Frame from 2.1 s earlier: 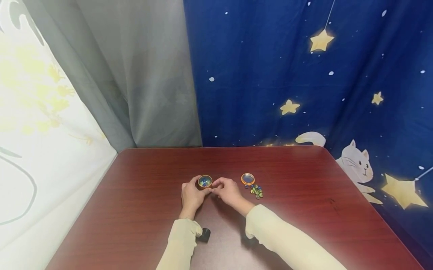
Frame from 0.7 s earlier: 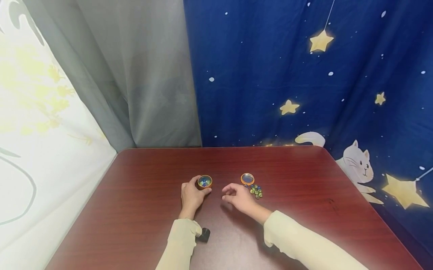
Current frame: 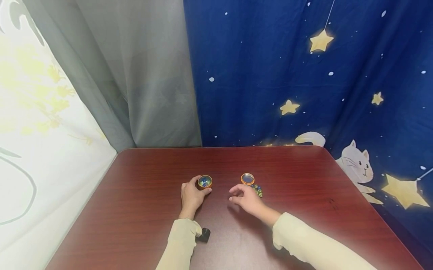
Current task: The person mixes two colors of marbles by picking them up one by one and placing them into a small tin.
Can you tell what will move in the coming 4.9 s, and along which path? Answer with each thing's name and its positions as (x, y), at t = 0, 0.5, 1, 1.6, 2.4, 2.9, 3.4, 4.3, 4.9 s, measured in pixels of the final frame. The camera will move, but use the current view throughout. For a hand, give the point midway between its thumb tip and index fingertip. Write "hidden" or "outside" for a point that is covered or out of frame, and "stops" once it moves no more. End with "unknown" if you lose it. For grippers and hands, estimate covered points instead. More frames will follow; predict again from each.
right hand: (226, 197) (232, 199) (237, 200) (241, 201) (248, 197) (252, 198) stops

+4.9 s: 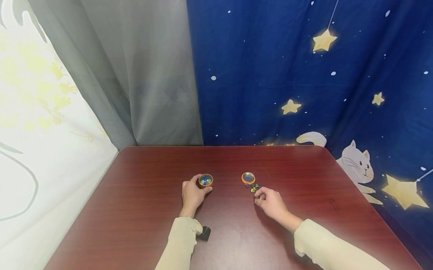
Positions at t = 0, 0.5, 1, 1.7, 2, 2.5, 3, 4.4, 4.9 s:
yellow-green glass marble: (257, 197) (255, 198) (249, 197) (242, 197) (240, 197) (234, 196) (230, 195) (220, 190) (215, 186)
right hand: (252, 200) (251, 201) (245, 199) (239, 199) (236, 198) (231, 198) (226, 196) (215, 191) (210, 188)

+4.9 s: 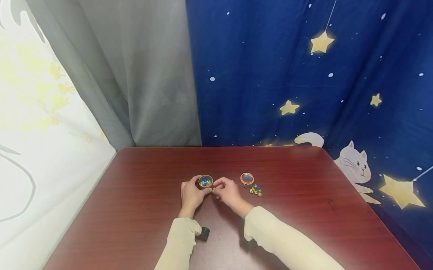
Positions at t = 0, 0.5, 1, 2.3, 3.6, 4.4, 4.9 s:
right hand: (209, 189) (204, 190) (204, 186) (205, 187) (211, 191) (218, 193) (222, 194)

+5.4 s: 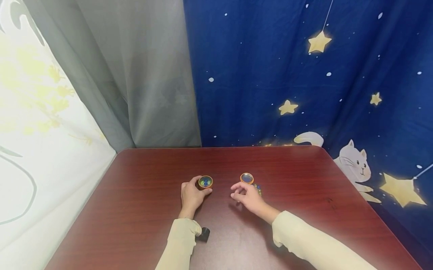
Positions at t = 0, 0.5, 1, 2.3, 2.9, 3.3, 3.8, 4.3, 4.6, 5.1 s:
right hand: (227, 194) (231, 192) (236, 193) (250, 194) (253, 196) stops

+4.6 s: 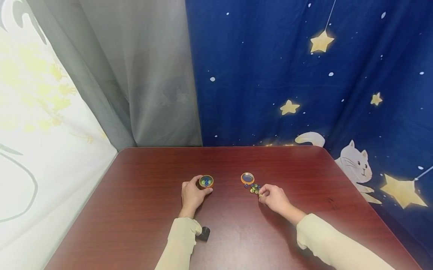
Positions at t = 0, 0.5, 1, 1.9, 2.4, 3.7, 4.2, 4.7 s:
yellow-green glass marble: (260, 195) (258, 194) (255, 194) (246, 193) (242, 193) (229, 192) (225, 191) (221, 188)
right hand: (257, 198) (255, 198) (251, 196) (241, 196) (237, 195) (224, 194) (220, 193) (216, 191)

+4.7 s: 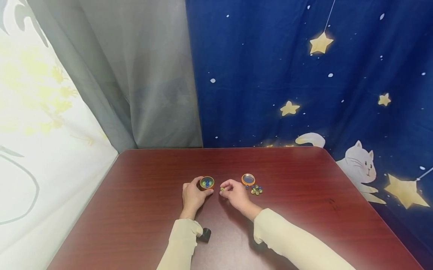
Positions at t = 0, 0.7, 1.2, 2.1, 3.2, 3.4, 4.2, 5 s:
yellow-green glass marble: (222, 189) (216, 187) (213, 185) (211, 185) (207, 185) hidden hidden hidden
right hand: (217, 191) (210, 189) (207, 187) (205, 188) (209, 189) (211, 189) (217, 193) (224, 198)

